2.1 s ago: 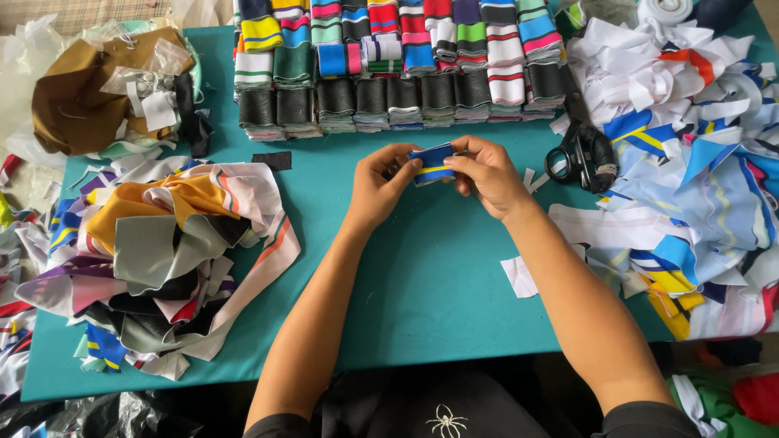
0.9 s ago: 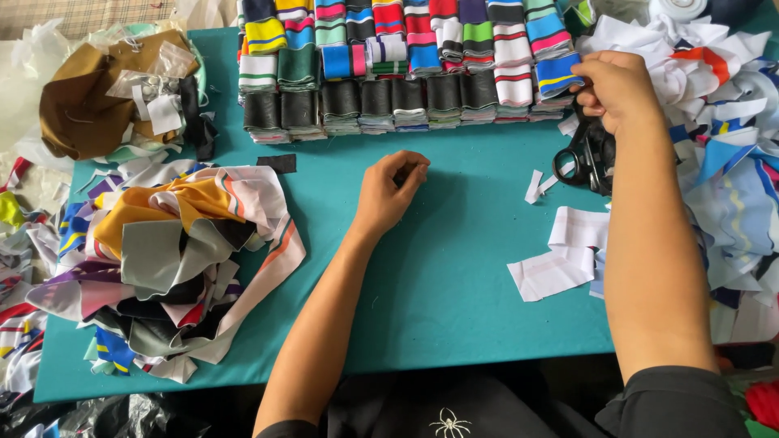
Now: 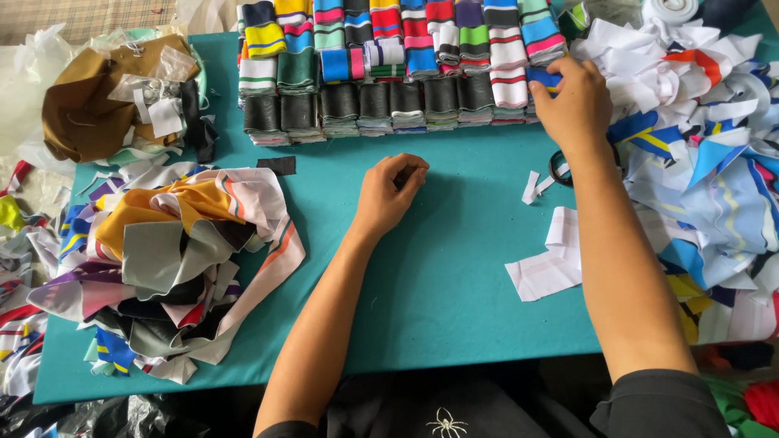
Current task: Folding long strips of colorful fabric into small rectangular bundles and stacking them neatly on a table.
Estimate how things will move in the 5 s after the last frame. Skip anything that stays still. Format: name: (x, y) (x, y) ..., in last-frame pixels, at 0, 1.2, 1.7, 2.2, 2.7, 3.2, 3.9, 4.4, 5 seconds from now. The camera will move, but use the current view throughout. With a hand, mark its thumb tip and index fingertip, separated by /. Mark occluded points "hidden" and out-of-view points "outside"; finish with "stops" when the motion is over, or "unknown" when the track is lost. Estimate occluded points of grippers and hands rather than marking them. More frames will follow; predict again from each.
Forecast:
long white fabric strip with orange stripe: (281, 243) (281, 243) (290, 225) (321, 226) (357, 234) (424, 191) (469, 167) (461, 140) (445, 195)
left hand: (420, 170)/(428, 170) (343, 168)/(336, 153) (400, 175)/(402, 156) (441, 187)/(459, 176) (433, 184)/(431, 180) (402, 194)/(401, 213) (405, 204)/(416, 212) (385, 156)/(371, 130) (382, 149)/(392, 131)
right hand: (535, 83)/(548, 73) (456, 177)/(455, 170) (456, 179)/(454, 169) (450, 188)/(443, 174) (509, 133)/(507, 141) (561, 106)/(572, 121) (535, 127)/(527, 128) (515, 133)/(509, 137) (481, 221)/(461, 216)

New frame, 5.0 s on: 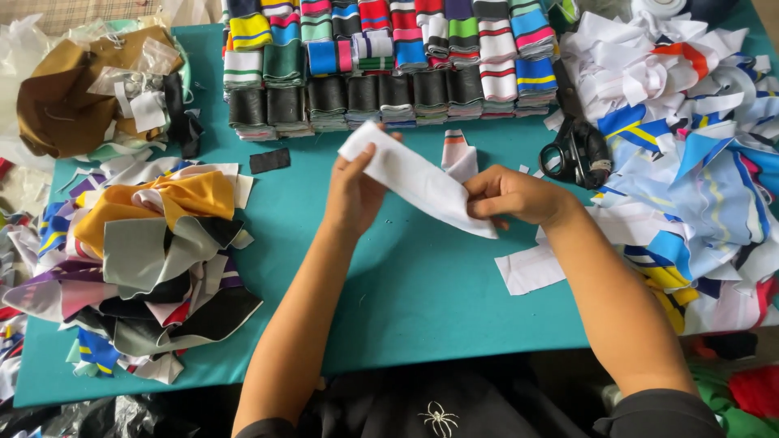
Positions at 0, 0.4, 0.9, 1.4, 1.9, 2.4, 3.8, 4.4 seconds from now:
long white fabric strip with orange stripe: (436, 189) (439, 144) (440, 170) (420, 177) (468, 152) (450, 152) (446, 148) (467, 156)
small black fabric scrap: (269, 161) (269, 161) (269, 161) (269, 161) (269, 161) (269, 161) (252, 160) (242, 165)
left hand: (373, 143)/(382, 125) (296, 133)/(311, 114) (303, 126)/(306, 117) (381, 183)/(376, 167) (496, 258)/(503, 213) (365, 189)/(328, 158) (331, 176)/(286, 156) (416, 205)/(398, 161)
right hand: (472, 215)/(452, 211) (517, 136)/(519, 139) (491, 134)/(493, 143) (441, 170)/(443, 163) (490, 129)/(485, 135) (458, 158)/(465, 154) (451, 167)/(458, 149) (396, 229)/(392, 187)

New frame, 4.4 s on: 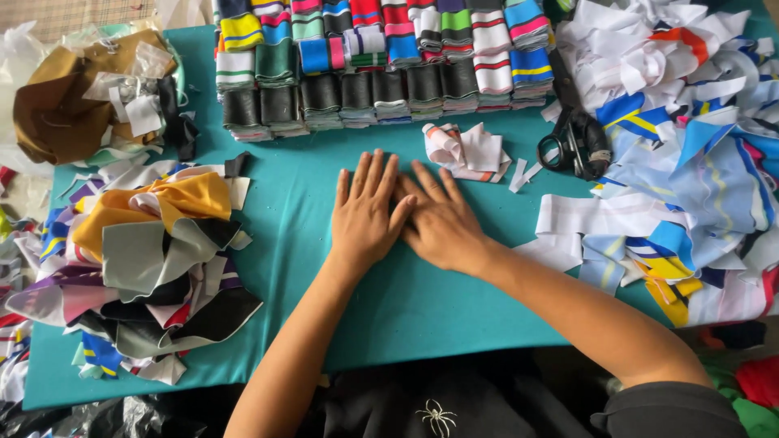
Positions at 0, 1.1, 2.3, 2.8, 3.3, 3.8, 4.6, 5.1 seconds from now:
long white fabric strip with orange stripe: (466, 151) (466, 151) (408, 193) (411, 178) (417, 180) (421, 182) stops
left hand: (415, 202)/(395, 158) (319, 195)/(266, 170) (394, 182)/(398, 184) (398, 132)/(404, 161) (409, 152)/(412, 152) (418, 166)/(422, 170) (394, 123)/(413, 131) (408, 141)/(410, 136)
right hand: (395, 228)/(390, 185) (462, 167)/(470, 153) (435, 126)/(432, 141) (414, 161)/(406, 151) (430, 131)/(408, 122) (413, 133)/(416, 122) (426, 142)/(418, 137) (420, 134)/(413, 134)

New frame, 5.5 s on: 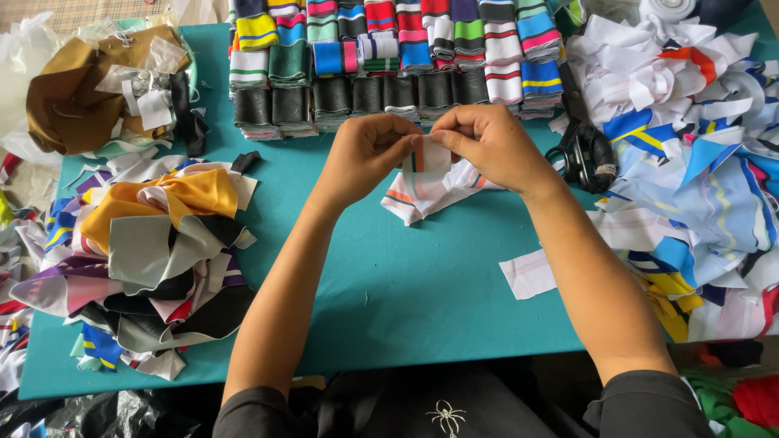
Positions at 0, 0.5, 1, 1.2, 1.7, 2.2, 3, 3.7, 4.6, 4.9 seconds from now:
long white fabric strip with orange stripe: (431, 181) (428, 173) (428, 165) (430, 165) (429, 175) (429, 177) (432, 163) (434, 176) (432, 165) (430, 159)
right hand: (432, 130)/(426, 135) (430, 128)/(426, 128) (428, 129)/(426, 122) (441, 123)/(434, 115) (454, 116)/(437, 111) (431, 126)/(426, 123) (432, 134)/(428, 125) (442, 140)/(436, 132) (438, 120)/(435, 117) (425, 132)/(424, 129)

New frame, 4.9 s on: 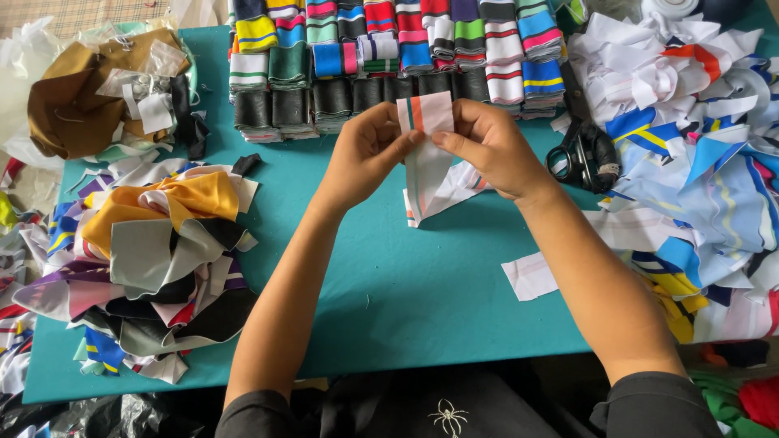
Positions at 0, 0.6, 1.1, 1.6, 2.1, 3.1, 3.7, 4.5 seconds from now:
long white fabric strip with orange stripe: (431, 161) (432, 162) (437, 174) (437, 173) (458, 177) (442, 183) (441, 197) (435, 197)
left hand: (431, 135)/(427, 133) (405, 133)/(419, 133) (428, 146)/(430, 133) (426, 133)/(426, 123) (442, 195)/(439, 198) (439, 135)/(436, 133) (410, 129)/(429, 136) (420, 127)/(421, 128)
right hand: (426, 134)/(425, 131) (443, 129)/(433, 124) (445, 125)/(431, 99) (431, 139)/(427, 138) (484, 90)/(484, 87) (430, 132)/(430, 129) (457, 131)/(441, 128) (429, 144)/(420, 134)

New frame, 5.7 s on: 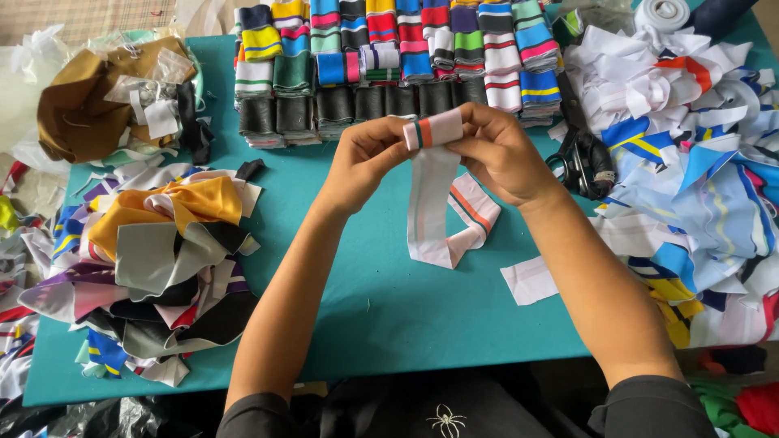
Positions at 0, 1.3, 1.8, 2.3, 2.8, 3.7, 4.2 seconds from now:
long white fabric strip with orange stripe: (435, 189) (431, 193) (429, 202) (427, 202) (432, 212) (419, 215) (428, 222)
left hand: (421, 139)/(427, 138) (430, 152)/(425, 154) (427, 177)/(416, 179) (430, 175)/(424, 173) (418, 172)/(424, 177) (393, 149)/(395, 155) (429, 176)/(423, 174)
right hand: (447, 142)/(441, 129) (432, 148)/(425, 142) (428, 168)/(422, 164) (426, 173)/(421, 165) (443, 168)/(427, 165) (444, 239)/(439, 242) (438, 166)/(431, 166)

